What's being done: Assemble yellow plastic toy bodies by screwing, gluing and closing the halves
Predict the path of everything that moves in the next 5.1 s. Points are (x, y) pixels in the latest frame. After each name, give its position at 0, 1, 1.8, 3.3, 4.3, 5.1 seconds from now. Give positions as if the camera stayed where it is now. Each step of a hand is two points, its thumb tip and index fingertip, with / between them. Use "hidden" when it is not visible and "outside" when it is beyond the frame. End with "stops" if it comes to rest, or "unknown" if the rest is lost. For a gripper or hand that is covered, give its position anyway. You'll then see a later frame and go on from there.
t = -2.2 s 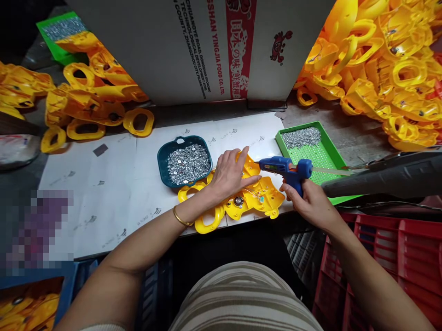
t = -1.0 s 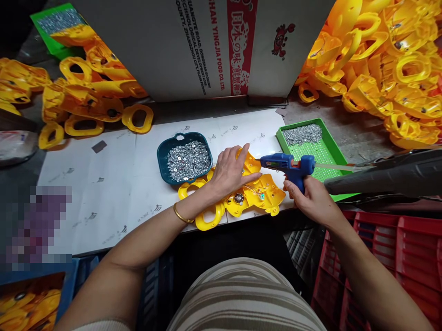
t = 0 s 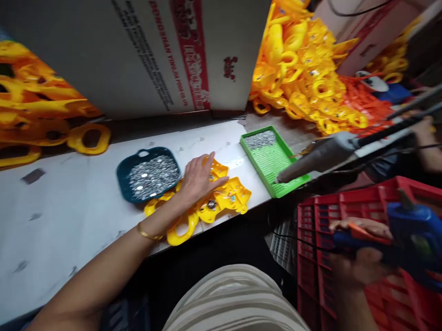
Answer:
blue hot glue gun: (401, 239) (297, 157) stops
yellow toy body half: (211, 207) (216, 211) (211, 217) (210, 218) (207, 222) (207, 230)
left hand: (225, 177)/(215, 154) (210, 231)/(212, 228) (204, 236)/(206, 234) (240, 202)/(238, 203) (238, 210)/(238, 211) (239, 216)/(240, 200)
right hand: (359, 234)/(350, 223) (307, 205)/(301, 197) (237, 195)/(237, 188) (248, 201)/(240, 195) (240, 208)/(233, 204) (236, 217)/(228, 206)

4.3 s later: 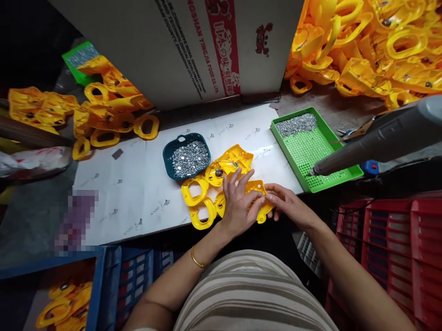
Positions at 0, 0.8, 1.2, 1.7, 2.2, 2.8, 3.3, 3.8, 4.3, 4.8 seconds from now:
left hand: (262, 198)/(262, 198) (263, 203)/(265, 187) (221, 172)/(221, 164) (208, 174)/(207, 166) (209, 170)/(211, 160) (212, 165)/(215, 163) (203, 169)/(202, 154) (201, 169)/(205, 154) (207, 172)/(208, 155) (209, 171)/(211, 156)
right hand: (264, 195)/(258, 190) (259, 203)/(253, 192) (264, 185)/(261, 177) (214, 168)/(214, 169) (218, 165)/(219, 164) (217, 163)/(217, 159) (210, 163)/(215, 161) (215, 162)/(212, 162) (211, 163)/(215, 161) (225, 145)/(226, 148)

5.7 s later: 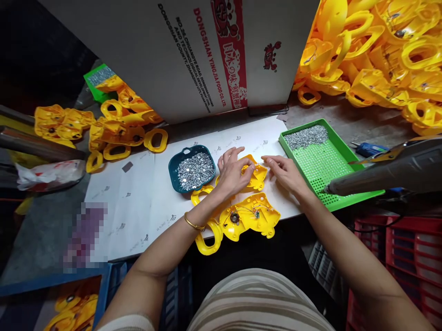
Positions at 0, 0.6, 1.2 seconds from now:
right hand: (264, 159)/(259, 158) (259, 165)/(254, 169) (249, 161)/(251, 170)

